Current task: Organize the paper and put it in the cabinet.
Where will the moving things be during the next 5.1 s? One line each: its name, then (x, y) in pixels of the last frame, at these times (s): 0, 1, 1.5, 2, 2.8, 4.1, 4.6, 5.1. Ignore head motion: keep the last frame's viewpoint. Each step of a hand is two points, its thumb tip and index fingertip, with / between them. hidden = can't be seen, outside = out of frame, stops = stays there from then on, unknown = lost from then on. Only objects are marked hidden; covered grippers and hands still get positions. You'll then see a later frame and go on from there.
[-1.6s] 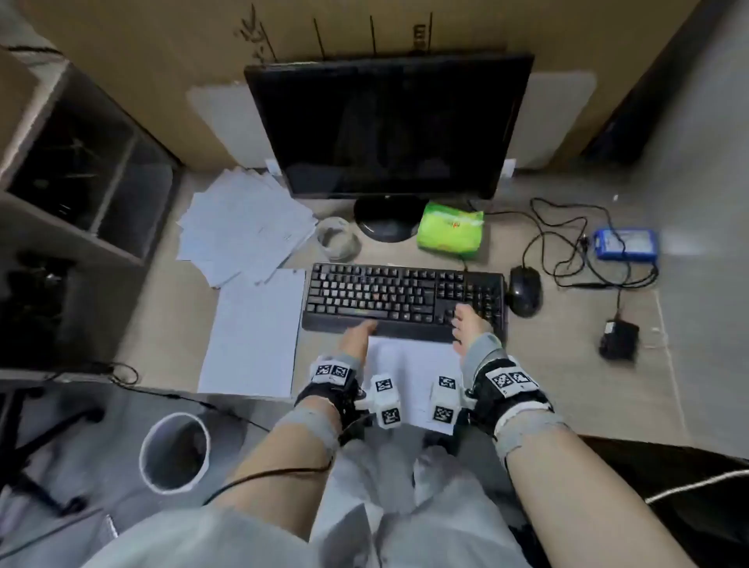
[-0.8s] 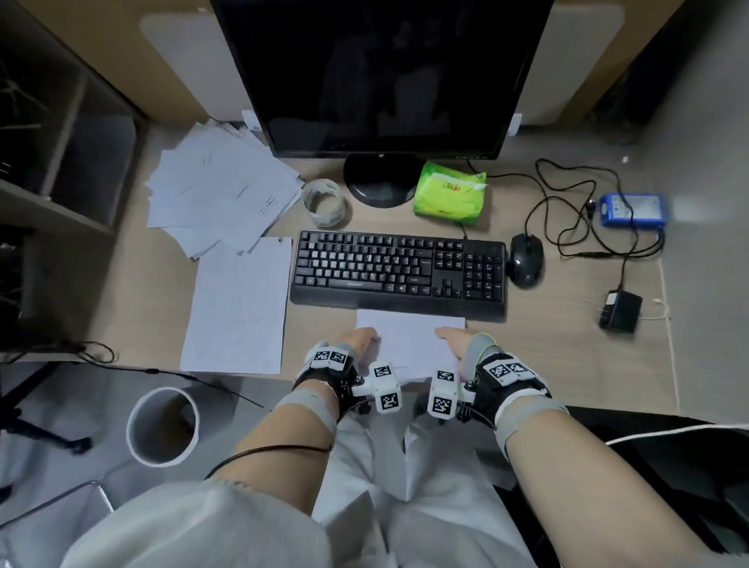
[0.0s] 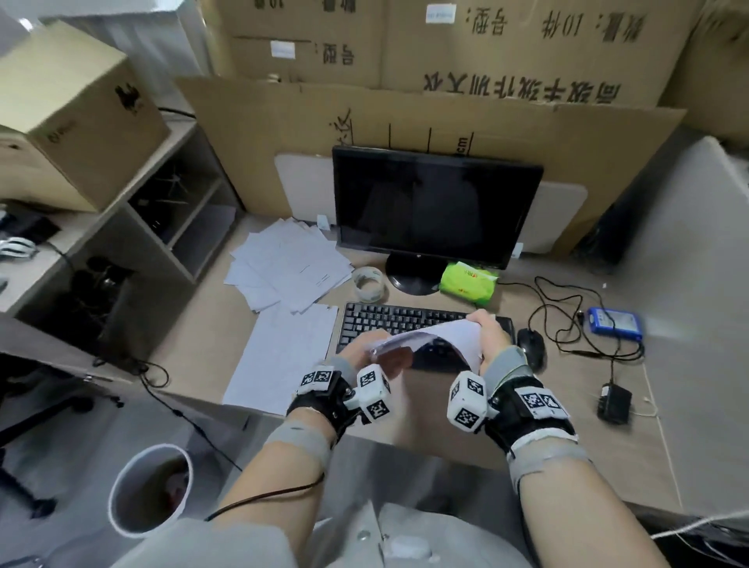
white paper sheets: (431, 340) (263, 340) (269, 333) (254, 294) (246, 269) (273, 274) (281, 281) (278, 285)
thin stack of white paper: (282, 357) (282, 357) (326, 326) hidden hidden hidden hidden hidden
left hand: (388, 345)/(394, 349) (217, 371)/(225, 373) (244, 353)/(231, 357) (241, 317)/(242, 314) (230, 299)/(236, 293) (255, 290)/(255, 296) (262, 301)/(261, 311) (259, 304)/(250, 307)
right hand: (462, 316)/(465, 331) (302, 354)/(314, 362) (285, 359)/(302, 372) (291, 330)/(306, 331) (293, 275)/(286, 272) (308, 292)/(323, 286) unknown

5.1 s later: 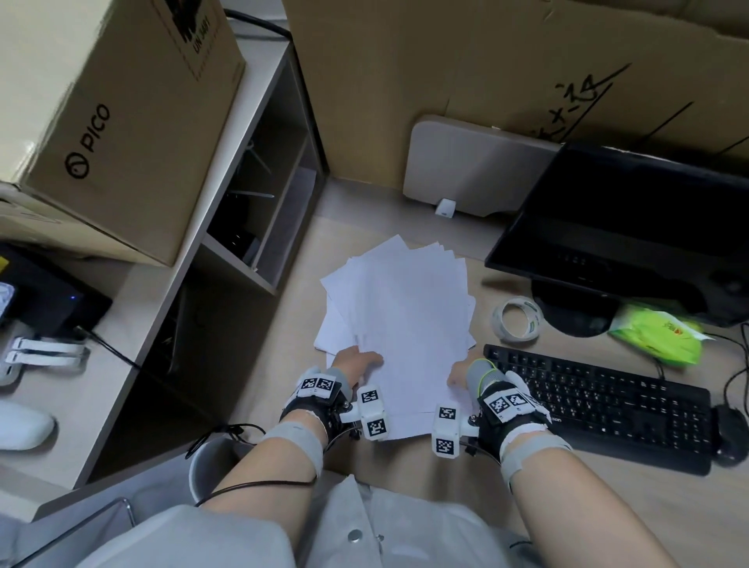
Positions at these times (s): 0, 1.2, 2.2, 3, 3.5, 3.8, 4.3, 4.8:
white paper sheets: (407, 334) (390, 322) (367, 312) (384, 350) (409, 243) (422, 258) (423, 296) (406, 290)
left hand: (380, 358)/(369, 361) (351, 334)/(337, 325) (355, 371)/(345, 378) (359, 352)/(354, 360) (371, 304)/(366, 295) (372, 292)/(365, 287) (376, 286)/(370, 279) (366, 303)/(356, 281)
right hand: (455, 367)/(460, 364) (425, 313)/(459, 300) (395, 295)/(404, 264) (413, 347)/(425, 334) (446, 282)/(457, 276) (460, 302)/(476, 287) (456, 306)/(464, 298) (441, 306)/(445, 290)

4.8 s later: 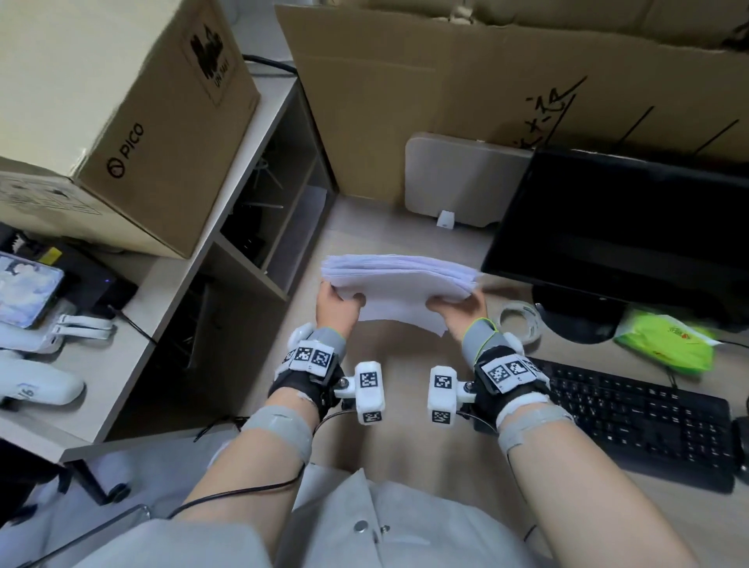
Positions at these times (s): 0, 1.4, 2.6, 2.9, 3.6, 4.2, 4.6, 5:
white paper sheets: (398, 287) (398, 278) (401, 288) (394, 275) (397, 275) (379, 263) (381, 253) (355, 258)
left hand: (360, 299)/(352, 279) (368, 231)/(345, 246) (372, 298)/(370, 300) (362, 298)/(364, 300) (365, 309)/(356, 299) (351, 284)/(342, 277) (344, 273)/(342, 272) (317, 291)/(310, 304)
right hand: (430, 302)/(434, 286) (426, 290)/(434, 275) (431, 282)/(433, 288) (424, 321)/(424, 317) (426, 299)/(429, 290) (413, 278)/(417, 271) (404, 276)/(408, 271) (379, 266)/(380, 265)

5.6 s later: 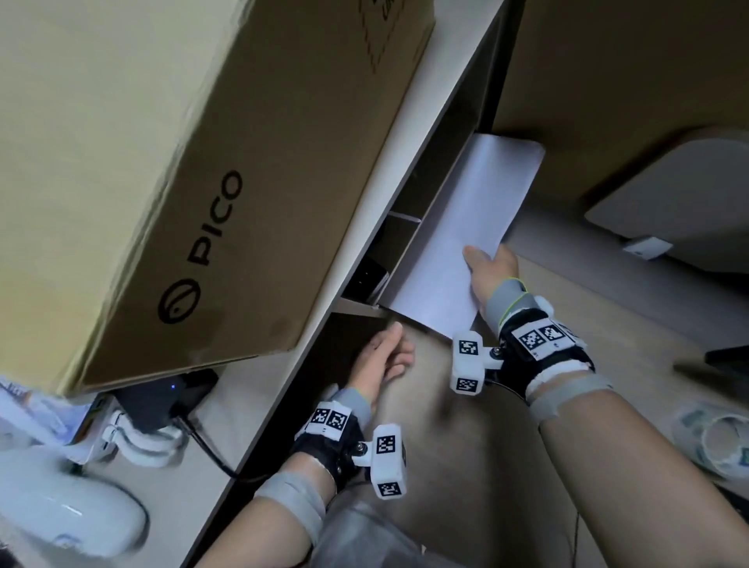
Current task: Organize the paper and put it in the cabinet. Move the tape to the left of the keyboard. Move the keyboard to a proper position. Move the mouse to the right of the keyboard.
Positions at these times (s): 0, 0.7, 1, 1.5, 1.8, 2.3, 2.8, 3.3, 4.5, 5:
white paper sheets: (462, 232) (420, 235) stops
roll of clear tape: (714, 440) (714, 440) (714, 440) (714, 440) (728, 440) (584, 429) (591, 435) (584, 430) stops
left hand: (399, 327)/(405, 339) (388, 340)/(396, 348) (391, 337)/(397, 335) (500, 391)/(501, 379) (564, 460)/(565, 447) (554, 464)/(540, 435) (692, 516)/(689, 512) (709, 534)/(639, 484) outside/(572, 526) outside/(591, 549)
right hand: (468, 250)/(473, 244) (422, 253)/(421, 247) (431, 255)/(435, 253) (580, 396)/(578, 381) (666, 480)/(669, 461) (609, 488)/(577, 466) outside outside outside outside

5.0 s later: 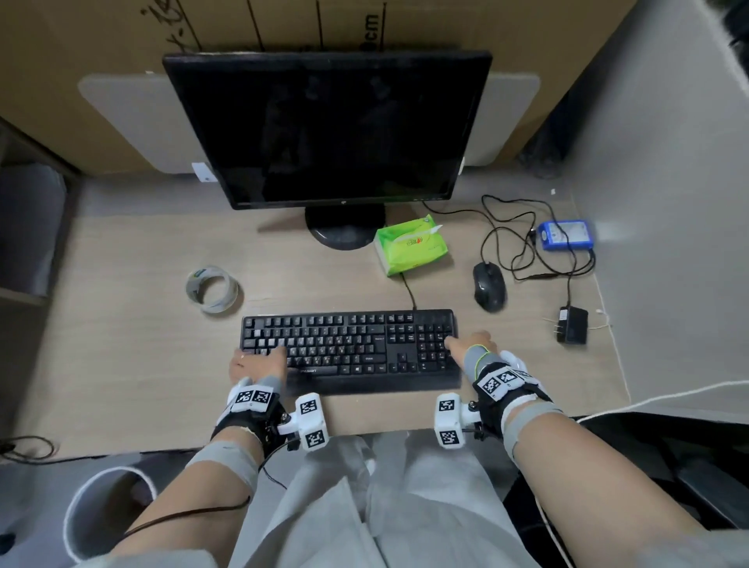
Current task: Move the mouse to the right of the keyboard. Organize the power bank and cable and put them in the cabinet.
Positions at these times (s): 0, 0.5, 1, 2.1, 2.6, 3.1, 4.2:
black keyboard: (350, 350) (335, 357) stops
black wired mouse: (489, 286) (487, 276) (490, 339) hidden (494, 339) stops
blue power bank with cable: (565, 235) (565, 235) (565, 235) (565, 235) (565, 235) (565, 230) (533, 218)
left hand: (279, 350)/(243, 356) (367, 347)/(320, 315) (376, 357)/(320, 316) (364, 309)/(332, 298) (432, 256)/(401, 238) (417, 252)/(396, 247) (484, 262)/(467, 268)
right hand: (447, 342)/(475, 344) (476, 286)/(481, 265) (495, 348)/(482, 323) (453, 315)/(460, 301) (560, 266)/(569, 253) (546, 246)/(564, 219) (536, 195)/(520, 223)

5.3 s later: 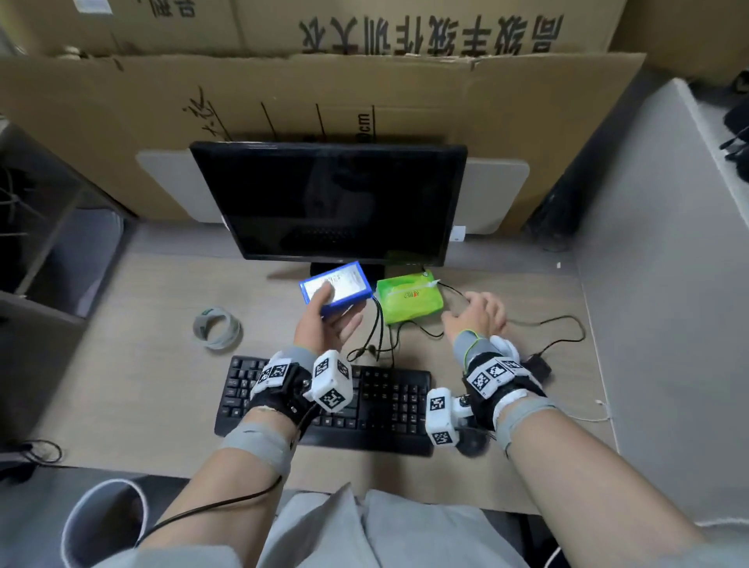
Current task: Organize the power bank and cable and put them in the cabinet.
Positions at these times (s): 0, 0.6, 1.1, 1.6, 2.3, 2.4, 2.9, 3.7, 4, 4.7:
blue power bank with cable: (336, 287) (228, 292) (171, 288) (164, 256) (201, 261) (206, 261) (226, 279) (90, 339) (28, 355) (66, 335)
left hand: (335, 285)/(342, 291) (221, 290)/(246, 297) (176, 282)/(202, 288) (164, 254)/(193, 261) (193, 264)/(207, 268) (198, 264)/(210, 268) (220, 294)/(206, 277) (64, 312)/(135, 315) (33, 329)/(61, 349) (75, 326)/(102, 337)
right hand: (451, 318)/(461, 300) (290, 379)/(284, 347) (251, 318)/(260, 331) (221, 318)/(234, 336) (269, 309)/(280, 317) (262, 312)/(267, 303) (244, 280)/(249, 276) (100, 332)/(85, 325) (50, 366)/(55, 359) (110, 339)/(123, 338)

